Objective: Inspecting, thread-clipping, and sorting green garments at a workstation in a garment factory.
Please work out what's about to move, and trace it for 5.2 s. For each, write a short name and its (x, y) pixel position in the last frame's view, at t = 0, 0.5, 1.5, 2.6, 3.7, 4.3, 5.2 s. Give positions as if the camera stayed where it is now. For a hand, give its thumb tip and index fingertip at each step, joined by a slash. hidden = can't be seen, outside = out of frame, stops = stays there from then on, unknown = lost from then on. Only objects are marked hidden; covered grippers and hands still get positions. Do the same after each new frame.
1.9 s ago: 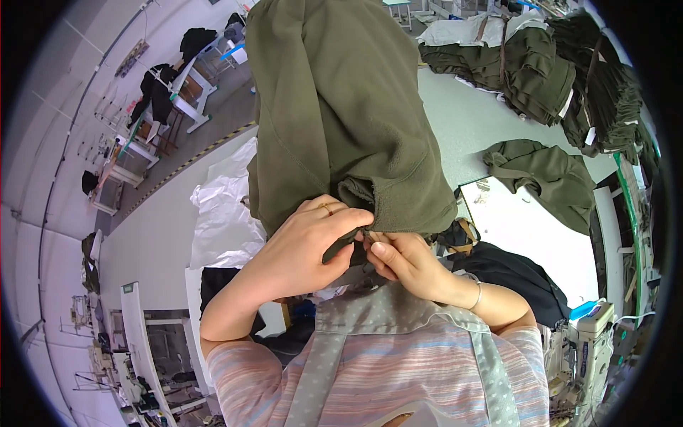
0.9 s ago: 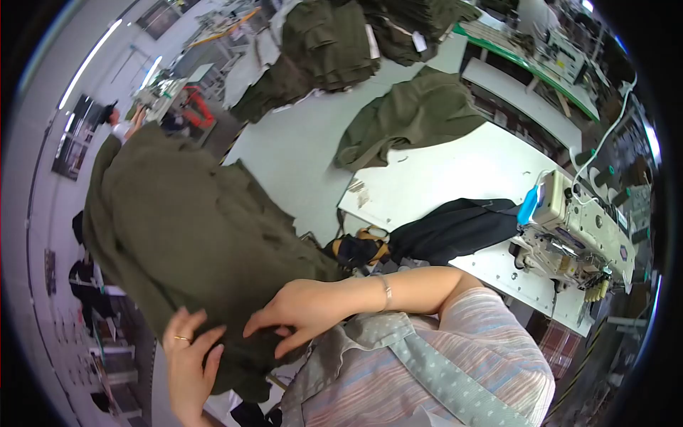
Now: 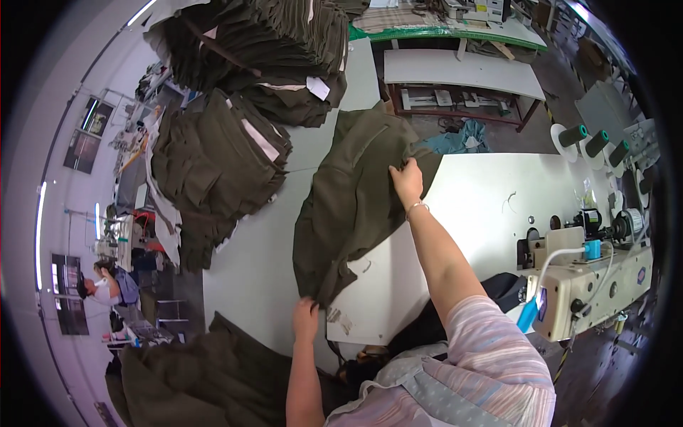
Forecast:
olive green garment: (352, 197) (237, 234) (231, 267) (268, 391) (276, 403) (282, 402) (293, 400)
red-handled thread snips: hidden hidden hidden hidden (331, 332) (348, 340) (332, 346)
left hand: (316, 305)/(310, 300) (241, 347)/(225, 329) (108, 405)/(86, 406) (190, 415)/(180, 399) outside outside outside
right hand: (394, 163)/(405, 161) (153, 197)/(147, 192) outside (299, 344)/(301, 331) (325, 326)/(329, 338) (332, 320)/(317, 323) (317, 326)/(328, 341)

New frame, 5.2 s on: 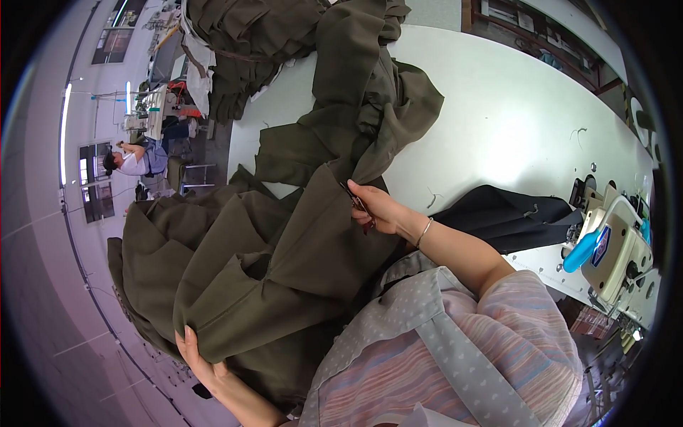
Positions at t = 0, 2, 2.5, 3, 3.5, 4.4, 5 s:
olive green garment: (299, 262) (61, 283) (178, 382) (220, 389) (220, 367) (219, 347) (204, 342)
red-handled thread snips: (360, 208) hidden (243, 415) (276, 416) (291, 385) (314, 386) (326, 386)

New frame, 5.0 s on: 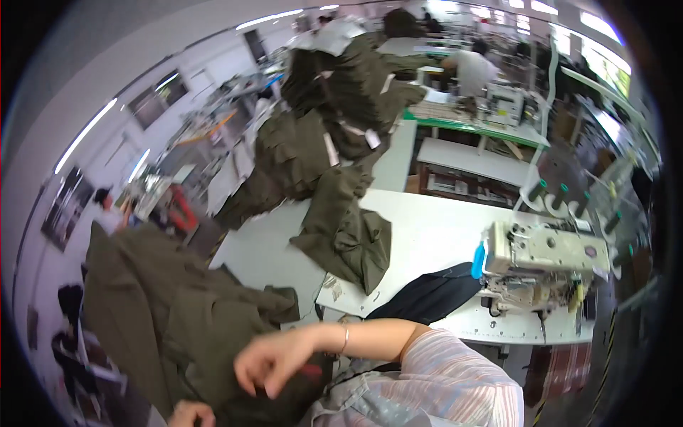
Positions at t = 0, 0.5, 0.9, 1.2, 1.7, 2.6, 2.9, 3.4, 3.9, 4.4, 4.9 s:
olive green garment: (181, 315) (176, 316) (172, 326) (148, 297) (162, 322) (182, 297) stops
olive green garment: (344, 230) (344, 230) (344, 230) (344, 230) (344, 230) (352, 221) (346, 209) (291, 213) (313, 230) (335, 246) (323, 229)
red-handled thread snips: (304, 370) (275, 276) hidden hidden hidden (378, 273) (347, 268) (351, 204) (354, 141) (341, 266) (336, 235)
left hand: (209, 412)/(202, 403) (227, 367)/(210, 360) (216, 373)/(202, 375) (205, 402)/(180, 396) (212, 426)/(199, 402) (354, 242)/(353, 244) (328, 235)/(328, 241) (232, 191)/(229, 177) (268, 218)/(268, 219) (303, 260)/(304, 242) (274, 233)/(276, 207)
right hand: (266, 395)/(257, 387) (251, 258)/(254, 255) (274, 290)/(268, 282) (123, 173)/(109, 169) (96, 270)/(93, 268) (373, 263)/(377, 258) (348, 246)/(347, 249) (338, 229)/(332, 214) (344, 143)/(349, 144) (326, 250)/(328, 254) (315, 232)/(300, 215)

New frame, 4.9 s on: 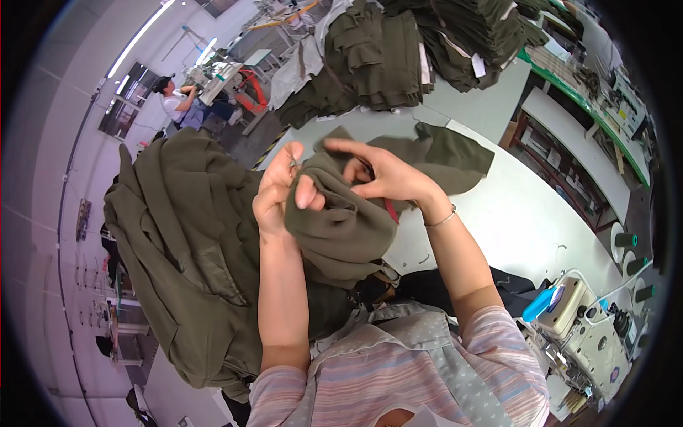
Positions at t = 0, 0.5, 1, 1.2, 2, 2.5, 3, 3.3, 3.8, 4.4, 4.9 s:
olive green garment: (357, 208) (373, 187) (401, 198) (397, 185) (431, 173) (427, 192) (417, 206) (416, 207) (402, 195) (302, 74) (314, 119)
red-handled thread snips: (384, 197) (434, 96) (410, 85) (398, 76) (376, 125) (438, 170) (431, 166) (428, 163) (422, 159) outside hidden
left hand: (293, 195)/(299, 160) (311, 187)/(311, 170) (363, 189)/(354, 186) (376, 204)/(363, 202) (330, 154)/(327, 147) (375, 198)/(365, 186) (385, 218)/(377, 202) (384, 215)/(376, 204) (378, 176)/(374, 174) (164, 35)/(170, 31) (178, 91)/(196, 65)
right hand: (357, 188)/(343, 160) (413, 124)/(389, 106) (382, 100)/(371, 99) (368, 92)/(357, 94) (360, 150)/(345, 138) (428, 177)/(423, 166) (427, 174)/(416, 171) (431, 173)/(418, 170) (417, 168)/(416, 164) outside unknown

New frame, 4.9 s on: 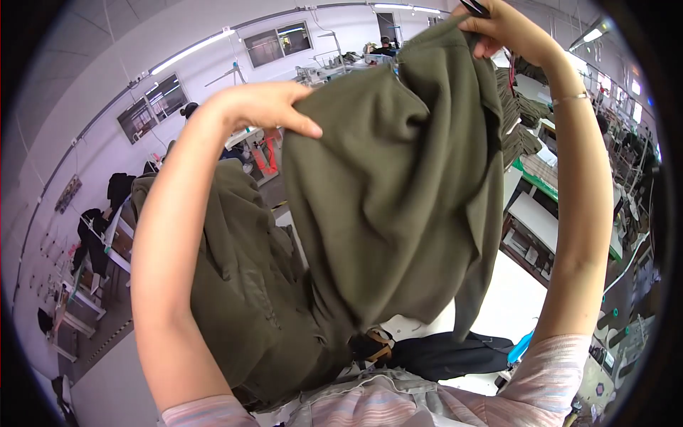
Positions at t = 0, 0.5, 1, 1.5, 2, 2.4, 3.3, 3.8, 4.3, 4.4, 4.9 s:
olive green garment: (390, 192) (272, 101) (187, 246) (215, 287) (216, 275) (213, 268) (227, 281) stops
red-handled thread snips: (482, 16) outside (148, 347) (238, 364) (238, 347) (201, 386) hidden hidden (454, 313) stops
black and tan fabric tie strip: (374, 346) (374, 346) (374, 346) (374, 346) (374, 346) (374, 346) (374, 346) (374, 346) (374, 346) (374, 346) (377, 322)
left hand: (326, 129)/(329, 116) (78, 29)/(86, 16) (113, 311)/(119, 301) (170, 392)/(171, 380) (215, 362)/(208, 345) (214, 371)/(207, 340) (167, 341)/(166, 309) (203, 308)/(202, 278) (150, 230)/(143, 206) (163, 237)/(150, 210) (172, 252)/(150, 224)
right hand: (467, 21)/(467, 27) outside (194, 292)/(170, 289) (261, 333)/(239, 331) (264, 321)/(249, 311) (223, 368)/(232, 366) (316, 367)/(313, 357) (447, 305)/(451, 295) (324, 327)/(326, 319) (316, 328)/(320, 321) (367, 300)/(371, 297)

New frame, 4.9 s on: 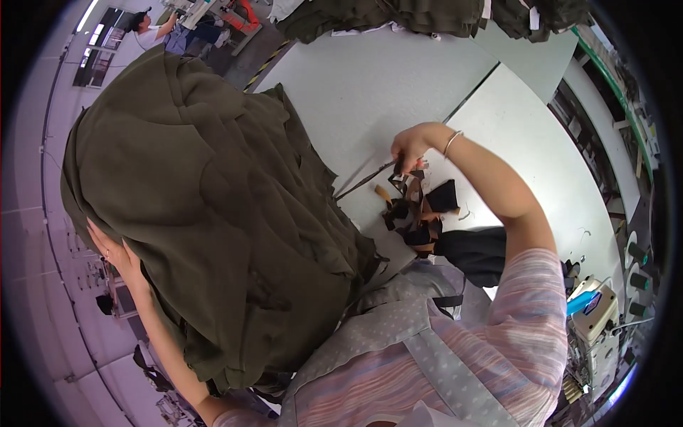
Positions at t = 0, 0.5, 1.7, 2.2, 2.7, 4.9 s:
black and tan fabric tie strip: (414, 203) (414, 218) (362, 350) (452, 141) (463, 92) (76, 198)
left hand: (124, 228)/(89, 216) (121, 227)/(88, 216) (125, 207)/(93, 199) (132, 215)/(95, 210) (129, 222)/(94, 216) (159, 200)/(112, 194)
right hand: (398, 175)/(403, 168) (395, 228)/(394, 218) (365, 208)/(338, 171) unknown

